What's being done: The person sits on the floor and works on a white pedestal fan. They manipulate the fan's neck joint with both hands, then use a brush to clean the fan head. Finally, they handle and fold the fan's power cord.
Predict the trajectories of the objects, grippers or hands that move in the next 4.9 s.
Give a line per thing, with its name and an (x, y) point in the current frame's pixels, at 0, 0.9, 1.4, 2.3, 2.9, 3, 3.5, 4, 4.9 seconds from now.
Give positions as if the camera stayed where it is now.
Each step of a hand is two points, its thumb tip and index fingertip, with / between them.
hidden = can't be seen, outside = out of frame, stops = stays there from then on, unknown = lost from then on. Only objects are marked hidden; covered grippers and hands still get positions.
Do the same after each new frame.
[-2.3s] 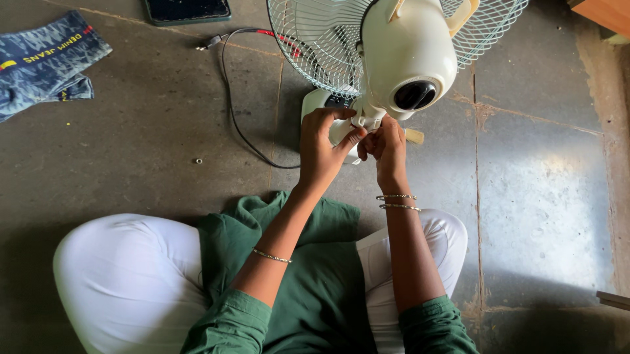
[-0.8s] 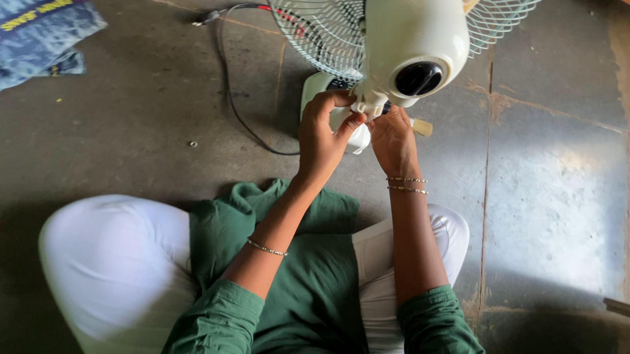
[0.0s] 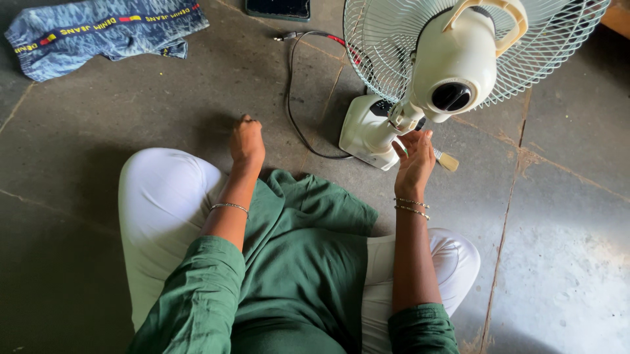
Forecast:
left hand: (252, 124)/(251, 124) (376, 117)/(375, 101) (389, 108)/(392, 88) (390, 113)/(397, 87) (392, 111)/(401, 96) (392, 111)/(401, 96) (390, 111)/(398, 100) (390, 110)/(395, 91) (389, 113)/(395, 95)
right hand: (430, 134)/(410, 132) (426, 126)/(421, 118) (426, 123)/(419, 117) (419, 120)/(419, 120) (426, 119)/(413, 136) (427, 117)/(413, 135) (425, 116)/(421, 114) (433, 120)/(422, 114) (423, 114)/(412, 130)

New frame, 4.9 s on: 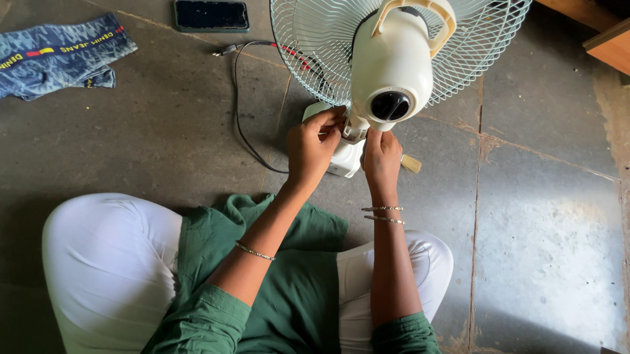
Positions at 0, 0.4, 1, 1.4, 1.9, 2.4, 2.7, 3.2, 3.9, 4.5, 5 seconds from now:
left hand: (337, 127)/(341, 107) (340, 128)/(342, 109) (338, 126)/(340, 104) (337, 125)/(332, 92) (338, 125)/(335, 89) (341, 129)/(340, 96) (340, 128)/(334, 90) (340, 127)/(337, 93) (337, 130)/(341, 110) (332, 130)/(338, 114) (333, 137)/(334, 122)
right hand: (376, 122)/(367, 139) (370, 133)/(370, 125) (379, 122)/(368, 145) (370, 133)/(369, 123) (371, 130)/(372, 125) (381, 123)/(368, 145) (379, 130)/(371, 127) (370, 130)/(366, 133) (375, 125)/(363, 143) (362, 143)/(369, 131) (361, 142)/(369, 131)

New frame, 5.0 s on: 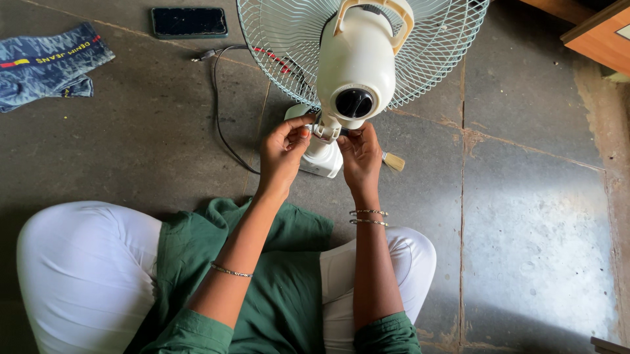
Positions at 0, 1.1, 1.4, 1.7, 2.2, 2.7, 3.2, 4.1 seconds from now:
left hand: (310, 133)/(311, 119) (314, 136)/(319, 132) (319, 142)/(323, 142) (317, 144)/(320, 142) (313, 145)/(316, 145) (303, 137)/(309, 137) (323, 150)/(322, 150) (323, 123)/(321, 117)
right hand: (338, 136)/(345, 125) (344, 129)/(344, 129) (354, 117)/(345, 141) (345, 129)/(344, 127) (349, 133)/(345, 131) (353, 128)/(335, 114) (352, 130)/(340, 117) (364, 133)/(354, 122)

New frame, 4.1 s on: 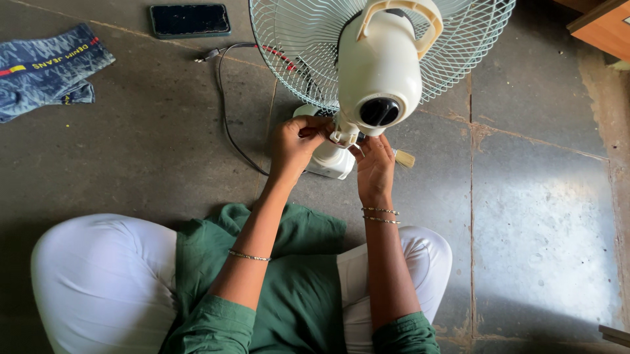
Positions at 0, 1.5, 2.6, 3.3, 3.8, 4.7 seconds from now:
small metal nut: hidden hidden hidden (344, 158) (343, 160) (309, 149)
left hand: (332, 127)/(329, 121) (330, 130)/(331, 119) (329, 143)/(332, 144) (333, 156)/(338, 160) (334, 158)/(326, 132) (305, 149)/(305, 130)
right hand: (374, 136)/(364, 125) (371, 138)/(363, 129) (354, 160)/(351, 145) (340, 164)/(344, 153) (339, 167)/(342, 157) (370, 141)/(362, 135)

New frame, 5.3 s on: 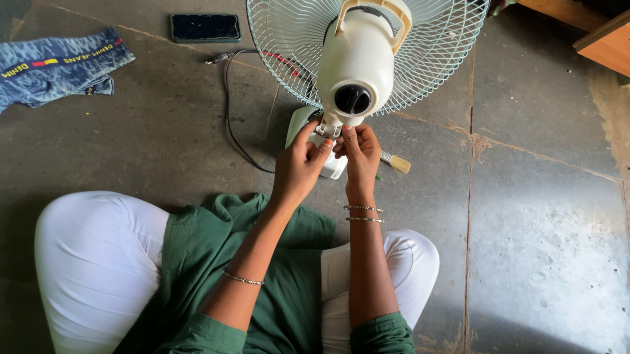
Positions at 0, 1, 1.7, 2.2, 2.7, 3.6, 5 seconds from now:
left hand: (331, 143)/(317, 124) (347, 136)/(321, 132) stops
right hand: (349, 126)/(344, 130) (343, 141)/(350, 132) (346, 141)/(348, 130) (346, 137)/(347, 129) (351, 127)/(345, 133) (345, 139)/(349, 131) (364, 131)/(357, 130)

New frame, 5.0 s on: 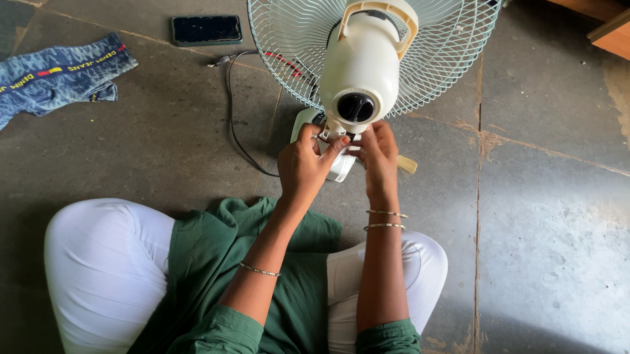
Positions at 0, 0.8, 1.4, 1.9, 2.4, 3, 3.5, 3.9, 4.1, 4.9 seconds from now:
right hand: (368, 131)/(361, 130) (356, 131)/(352, 135) (353, 133)/(351, 132) (355, 126)/(349, 133) (356, 126)/(351, 133) (354, 125)/(349, 132) (357, 124)/(348, 136) (360, 131)/(359, 123) (351, 126)/(347, 132) (349, 138)/(353, 126)

